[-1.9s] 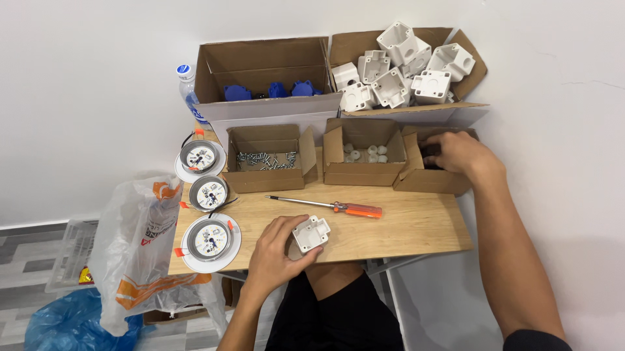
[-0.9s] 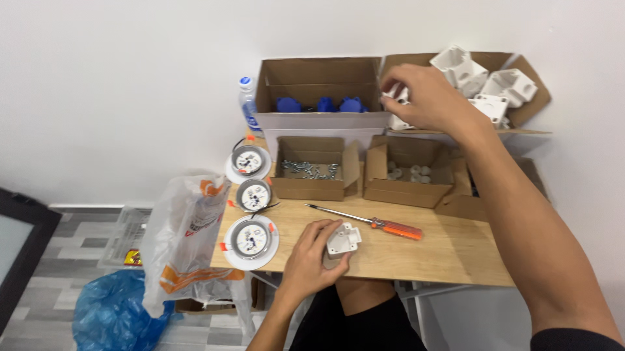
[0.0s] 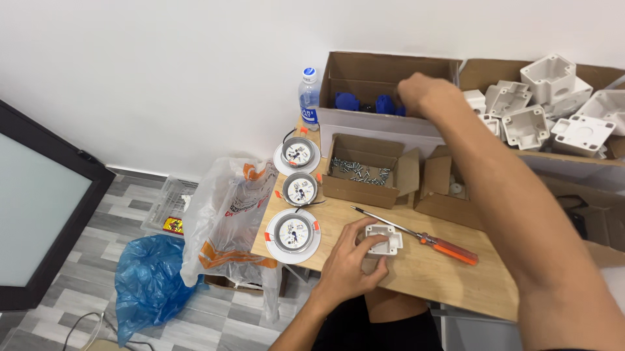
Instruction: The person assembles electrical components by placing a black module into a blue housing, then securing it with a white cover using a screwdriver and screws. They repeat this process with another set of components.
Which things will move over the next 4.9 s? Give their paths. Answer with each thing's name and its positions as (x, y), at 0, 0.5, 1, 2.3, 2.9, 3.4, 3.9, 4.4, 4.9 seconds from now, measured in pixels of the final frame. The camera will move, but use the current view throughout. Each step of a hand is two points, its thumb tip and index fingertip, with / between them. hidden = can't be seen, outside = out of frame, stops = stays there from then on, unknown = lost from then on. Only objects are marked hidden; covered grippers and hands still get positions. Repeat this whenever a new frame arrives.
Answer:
blue and black socket module: (401, 109) (435, 225) (411, 276) (418, 277) stops
black rubber gasket: (570, 203) (570, 203) (570, 203) (584, 218) (435, 270) (421, 270) stops
left hand: (383, 257)/(386, 236) (368, 250)/(368, 238) (419, 301)/(408, 265) (421, 294)/(419, 268) (419, 296)/(410, 260) (420, 293)/(411, 259) (419, 295)/(411, 263) (411, 286)/(414, 274) (406, 282)/(412, 281)
right hand: (413, 113)/(412, 113) (443, 242)/(449, 225) (421, 290)/(422, 286) (586, 213)/(593, 213) (443, 292)/(445, 277) (435, 285)/(429, 273) (436, 287)/(430, 277) (434, 292)/(433, 282) (434, 285)/(432, 279)

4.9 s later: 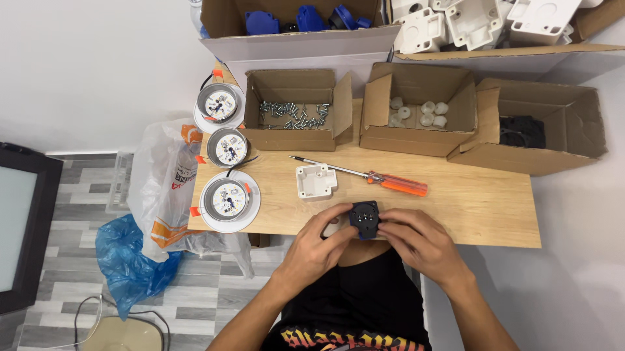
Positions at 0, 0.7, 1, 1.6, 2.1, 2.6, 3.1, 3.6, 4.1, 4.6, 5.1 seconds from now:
blue and black socket module: (364, 219) (363, 221) (362, 221) (368, 229) (372, 230) (371, 241) (330, 235) (337, 225) (310, 178) (313, 180) (315, 181)
black rubber gasket: (364, 217) (363, 219) (362, 219) (367, 229) (372, 229) (371, 241) (331, 236) hidden hidden hidden hidden
left hand: (351, 233)/(356, 231) (345, 230)/(356, 230) (352, 238)/(358, 233) (361, 245)/(355, 207) (359, 230)/(360, 222) (359, 247)/(356, 232) (341, 260)/(335, 211) (343, 240)/(341, 212) (312, 194)/(312, 158) (317, 200)/(315, 162) (320, 196)/(322, 167)
right hand: (382, 230)/(378, 225) (382, 233)/(375, 230) (380, 238)/(372, 234) (381, 218)/(376, 214) (384, 221)/(385, 219) (384, 236)/(385, 232) (367, 262)/(365, 225) (345, 233)/(351, 216) (393, 189)/(395, 188) (394, 190)/(395, 190) (389, 193)/(390, 192)

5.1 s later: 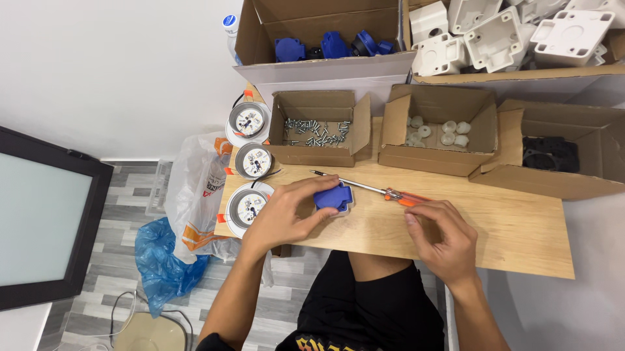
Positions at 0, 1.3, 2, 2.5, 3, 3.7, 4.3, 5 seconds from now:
white square junction box: (336, 206) (343, 217) (339, 217) (344, 213) (341, 214) stops
blue and black socket module: (333, 198) (343, 204) (338, 206) (331, 199) (333, 200) (339, 206) stops
small translucent white plug: hidden hidden hidden (383, 200) (377, 209) (365, 215) stops
left hand: (338, 213)/(340, 185) (356, 224)/(342, 192) (350, 227)/(338, 192) (337, 219)/(320, 187) (336, 218)/(326, 192) (343, 225)/(333, 197) (346, 232)/(337, 202) (343, 229)/(330, 200)
right hand: (407, 213)/(408, 212) (433, 129)/(424, 115) (420, 148)/(414, 128) (379, 208)/(381, 201) (372, 219)/(376, 210) (367, 221)/(361, 209) (368, 222)/(366, 215) (366, 225)/(361, 209)

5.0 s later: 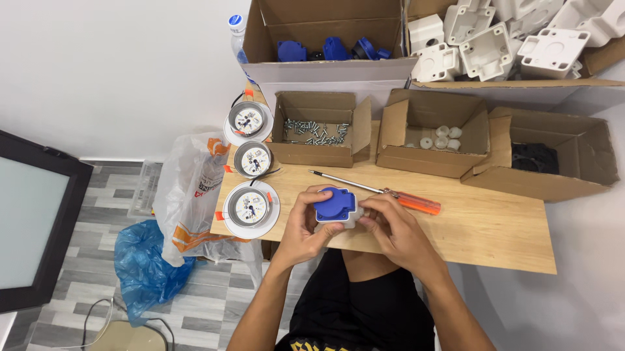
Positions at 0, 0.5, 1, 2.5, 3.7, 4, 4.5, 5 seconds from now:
blue and black socket module: (334, 204) (337, 211) (332, 206) (345, 214) stops
orange-handled screwdriver: (393, 195) (393, 195) (393, 195) (357, 120) (434, 202) (432, 204) stops
small silver screw: hidden hidden hidden hidden (316, 188) (316, 195) (319, 199) (319, 203)
left hand: (341, 224)/(329, 196) (344, 234)/(333, 202) (339, 229)/(326, 199) (349, 231)/(343, 203) (316, 202)/(310, 187) (315, 201)/(310, 187) (316, 202)/(317, 196) (317, 205)/(317, 202)
right hand: (363, 221)/(359, 205) (366, 215)/(367, 227) (365, 222)/(362, 221) (363, 124)/(373, 109) (459, 208)/(486, 199) (456, 210)/(481, 200) (454, 212)/(479, 203) (448, 215)/(473, 200)

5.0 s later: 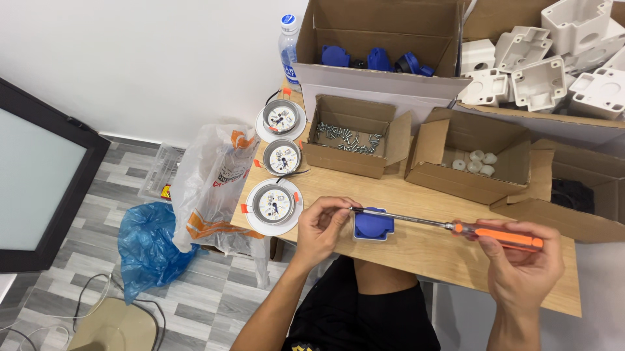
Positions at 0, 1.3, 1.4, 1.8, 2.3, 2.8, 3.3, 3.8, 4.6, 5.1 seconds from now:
white square junction box: (372, 231) (375, 231) (370, 227) (365, 213) stops
blue and black socket module: (373, 223) (375, 221) (374, 217) (366, 204) stops
orange-handled screwdriver: (462, 228) (543, 236) (557, 237) (497, 191) (419, 179) (391, 173) (395, 168) (391, 174) (390, 169) (399, 180)
small silver screw: (350, 209) (400, 212) (406, 230) (385, 207) (364, 206) (360, 210) (359, 211) (358, 210) (364, 214) (365, 216)
left hand: (348, 210)/(348, 207) (394, 235)/(372, 206) (384, 229)/(370, 201) (360, 220)/(375, 193) stops
right hand: (481, 238)/(510, 227) (592, 244)/(596, 236) (617, 244)/(602, 217) (555, 183)/(549, 165) (451, 167)/(509, 125) (410, 163)/(441, 118) (422, 147)/(414, 110) (444, 150)/(444, 110) (420, 146)/(408, 109) (452, 132)/(438, 116)

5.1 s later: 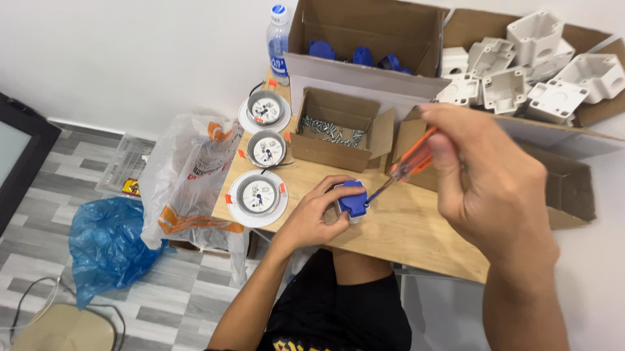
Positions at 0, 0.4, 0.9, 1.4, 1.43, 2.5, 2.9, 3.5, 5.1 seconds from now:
orange-handled screwdriver: (400, 171) (404, 176) (402, 175) (398, 165) (399, 165) (402, 168) (400, 172) (399, 172) (609, 144)
left hand: (345, 213)/(363, 189) (346, 213)/(364, 189) (347, 213)/(363, 188) (346, 213)/(364, 188) (346, 213)/(364, 188) (346, 213)/(364, 189) (347, 213)/(363, 188) (346, 212)/(363, 188) (361, 220)/(362, 191)
right hand: (450, 126)/(437, 111) (407, 130)/(416, 128) (421, 144)/(383, 98) (420, 132)/(404, 97) (423, 133)/(403, 89) (399, 145)/(384, 114) (430, 159)/(384, 124) (400, 170)/(387, 112) outside/(583, 169)

